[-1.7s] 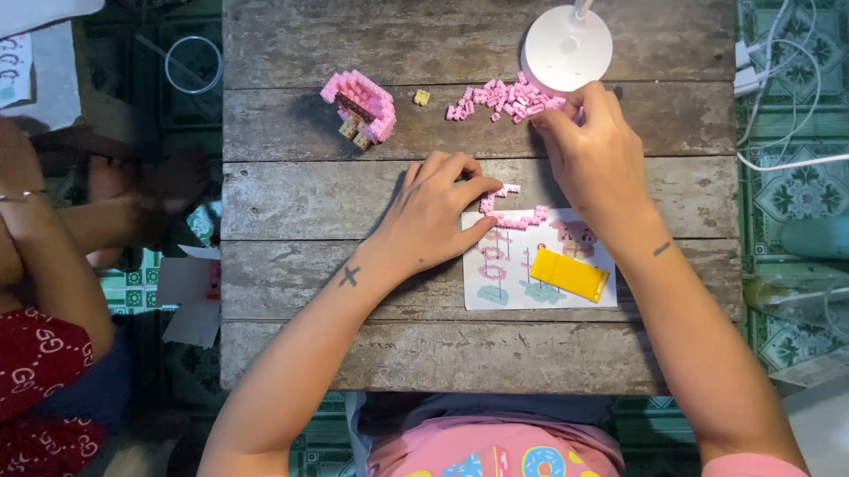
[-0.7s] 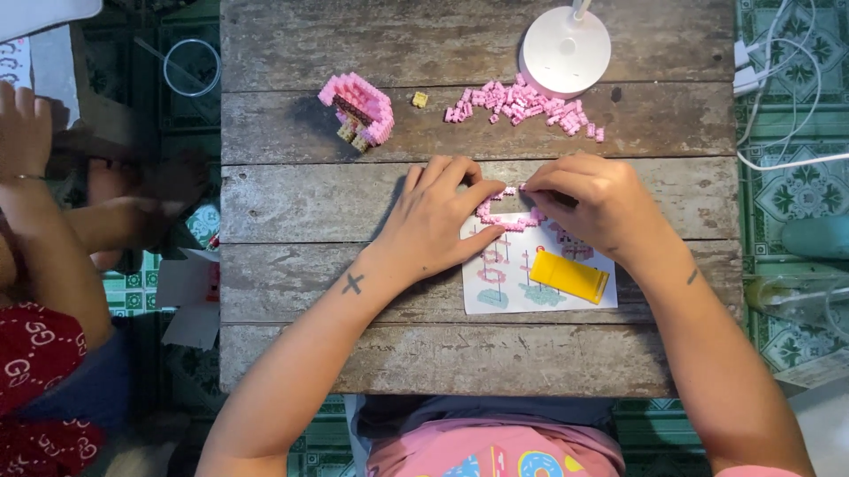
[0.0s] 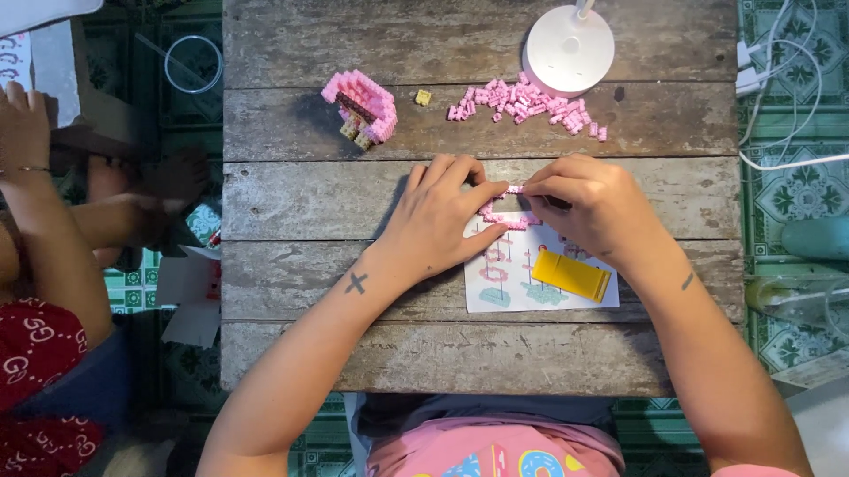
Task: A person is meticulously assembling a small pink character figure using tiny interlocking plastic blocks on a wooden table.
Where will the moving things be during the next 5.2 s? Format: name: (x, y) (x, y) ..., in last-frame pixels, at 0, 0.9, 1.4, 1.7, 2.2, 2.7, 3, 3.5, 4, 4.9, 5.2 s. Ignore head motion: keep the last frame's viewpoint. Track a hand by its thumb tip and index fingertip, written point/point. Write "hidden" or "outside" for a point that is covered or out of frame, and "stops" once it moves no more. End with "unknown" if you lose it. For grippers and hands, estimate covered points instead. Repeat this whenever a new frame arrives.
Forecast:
tiny pink block: hidden hidden (565, 166) (551, 183) (527, 192) (526, 193) (526, 192) (527, 195) (527, 195) hidden hidden
left hand: (500, 227)/(498, 192) (503, 227)/(500, 189) (496, 230)/(497, 183) (495, 229)/(496, 189) (497, 230)/(495, 189) (497, 230)/(496, 189) (499, 229)/(496, 190) (498, 230)/(496, 189) (492, 209)/(500, 179) (517, 198)/(517, 190) (517, 192)/(519, 176)
right hand: (532, 201)/(530, 195) (553, 122)/(561, 122) (566, 171)/(560, 159) (562, 188)/(553, 177) (543, 206)/(538, 200) (541, 206)/(540, 201) (542, 203)/(538, 199) (551, 183)/(543, 186) (560, 121)/(569, 111) (560, 187)/(554, 168) (545, 197)/(540, 180)

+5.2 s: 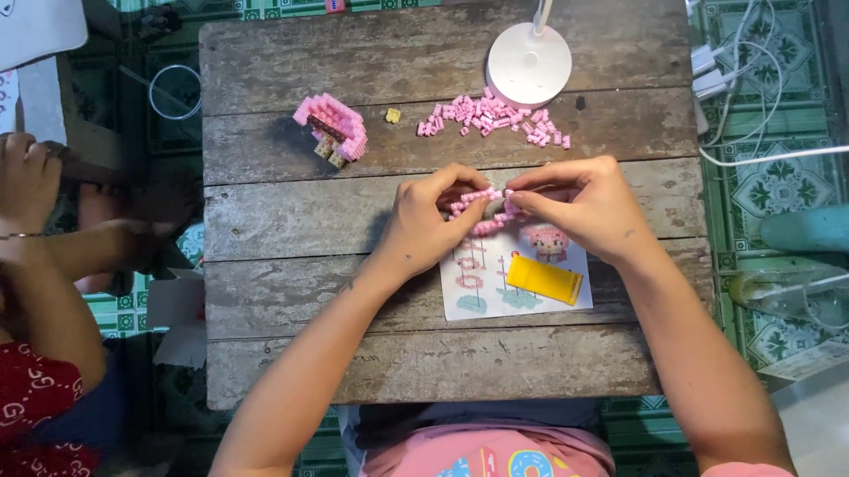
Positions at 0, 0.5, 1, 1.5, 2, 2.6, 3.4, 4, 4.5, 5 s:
ring of pink blocks: (484, 211) (483, 212) (484, 214) (484, 214) (484, 214) (476, 205) (479, 204) (483, 205) (485, 204) (506, 193)
left hand: (487, 201)/(487, 186) (489, 204)/(491, 187) (494, 206)/(497, 187) (493, 204)/(494, 185) (495, 205)/(496, 186) (485, 191)/(484, 173) (484, 189)/(482, 178) (485, 191)/(486, 180) (492, 193)/(491, 176) (465, 223)/(460, 214)
right hand: (513, 205)/(507, 189) (512, 210)/(506, 191) (514, 209)/(506, 190) (512, 209)/(507, 190) (509, 209)/(505, 192) (504, 205)/(499, 181) (501, 210)/(499, 194) (502, 210)/(498, 191) (503, 207)/(500, 194) (528, 185)/(526, 177)

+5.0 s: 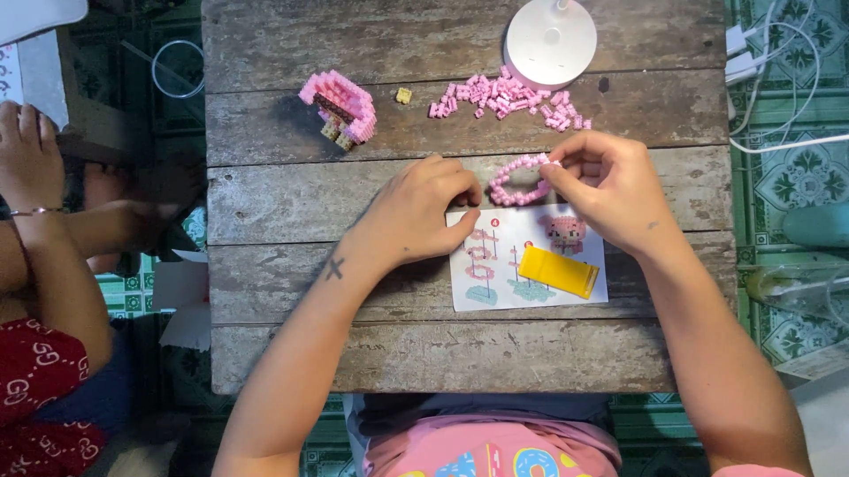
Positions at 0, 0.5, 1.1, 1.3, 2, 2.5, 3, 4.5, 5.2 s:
pink block character figure: (338, 109) (338, 109) (345, 106) (358, 112) (457, 149) (475, 153) (472, 153) (486, 150) (477, 154)
ring of pink blocks: (521, 180) (513, 185) (512, 174) (511, 171) (527, 155) (491, 142) (476, 144) (486, 165) hidden
left hand: (478, 211)/(473, 202) (475, 203)/(471, 196) (344, 131)/(350, 89) (354, 133)/(359, 86) (442, 162)/(453, 119) (448, 162)/(450, 126) (439, 157)/(437, 138) (459, 167)/(465, 124) (489, 185)/(481, 140)
right hand: (545, 172)/(543, 164) (540, 176)/(534, 154) (545, 188)/(532, 160) (546, 185)/(532, 147) (554, 178)/(559, 130) (513, 161)/(522, 120) (503, 162)/(508, 123) (511, 176)/(521, 142) (504, 189)/(500, 179)

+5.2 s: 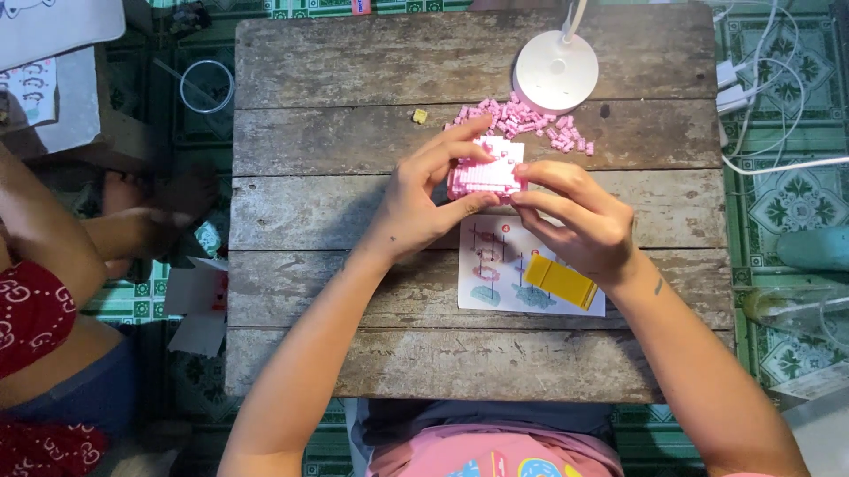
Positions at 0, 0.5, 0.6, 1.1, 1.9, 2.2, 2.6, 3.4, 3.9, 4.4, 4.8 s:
pink block character figure: (487, 170) (487, 170) (489, 169) (496, 171) (495, 173) (508, 165) (508, 168) (513, 180) (516, 183) (517, 187) (523, 186)
left hand: (497, 198)/(491, 157) (500, 196)/(491, 164) (500, 195)/(491, 164) (513, 210)/(502, 171) (517, 211)/(503, 175) (507, 205)/(495, 149) (502, 201)/(494, 156) (492, 180)/(496, 138) (495, 191)/(499, 157) (507, 208)/(503, 153) (506, 203)/(513, 161)
right hand: (512, 203)/(509, 193) (511, 207)/(506, 196) (512, 207)/(508, 194) (516, 195)/(526, 172) (515, 202)/(526, 173) (534, 187)/(544, 158) (529, 195)/(542, 154) (511, 218)/(546, 144) (522, 214)/(547, 153) (510, 211)/(532, 150) (520, 196)/(540, 172)

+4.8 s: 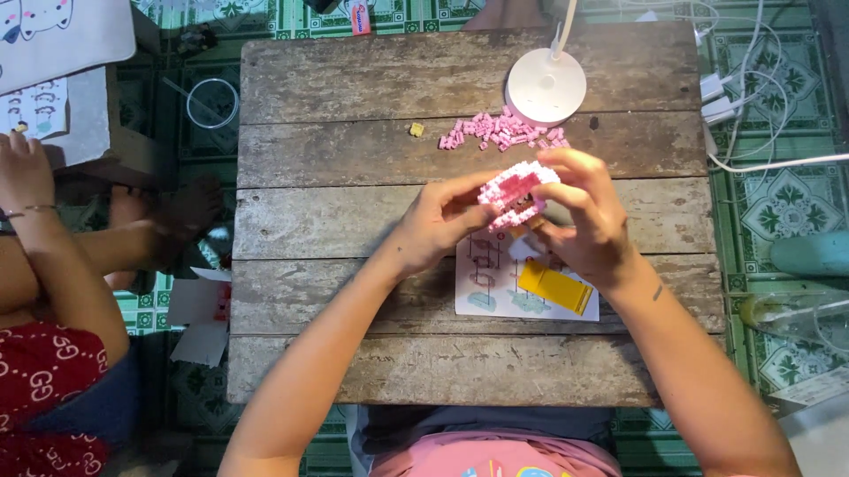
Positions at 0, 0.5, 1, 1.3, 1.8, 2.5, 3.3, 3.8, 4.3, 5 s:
pink block character figure: (516, 195) (516, 192) (514, 194) (519, 197) (517, 203) (515, 207) hidden hidden (529, 243) (460, 174)
left hand: (500, 211)/(506, 171) (516, 226)/(524, 181) (521, 233)/(528, 189) (521, 238)/(532, 194) (524, 242)/(522, 200) (522, 243)/(522, 202) (467, 221)/(477, 203) (458, 215)/(472, 197) (464, 243)/(493, 178) (444, 192)/(438, 154)
right hand: (514, 205)/(532, 182) (517, 218)/(520, 172) (518, 224)/(520, 175) (522, 229)/(528, 176) (518, 235)/(526, 188) (516, 234)/(528, 196) unknown

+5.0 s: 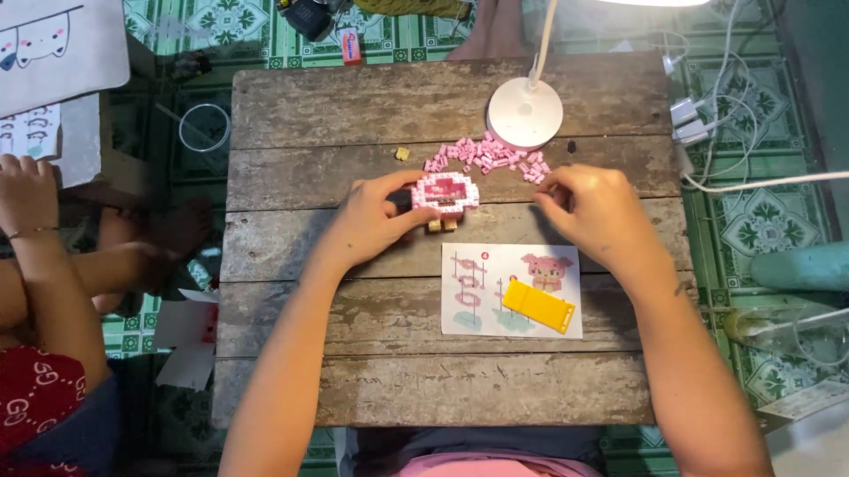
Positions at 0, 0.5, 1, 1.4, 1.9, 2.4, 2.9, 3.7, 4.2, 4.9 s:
pink block character figure: (444, 197) (413, 193) (359, 183) stops
tiny pink block: hidden hidden (546, 198) hidden hidden hidden hidden (475, 231) stops
left hand: (429, 215)/(424, 178) (400, 218)/(404, 167) (342, 206)/(348, 142) (449, 185)/(463, 176) (461, 162)/(463, 162) (479, 207)/(477, 203) (472, 225)/(474, 221) (467, 234)/(474, 229) stops
right hand: (542, 199)/(541, 192) (551, 206)/(547, 197) (549, 204)/(546, 196) (530, 208)/(523, 197) (534, 205)/(526, 196) (509, 231)/(505, 226) (498, 243)/(496, 238) (480, 238)/(484, 237) (494, 209)/(493, 208) (510, 212)/(503, 203)

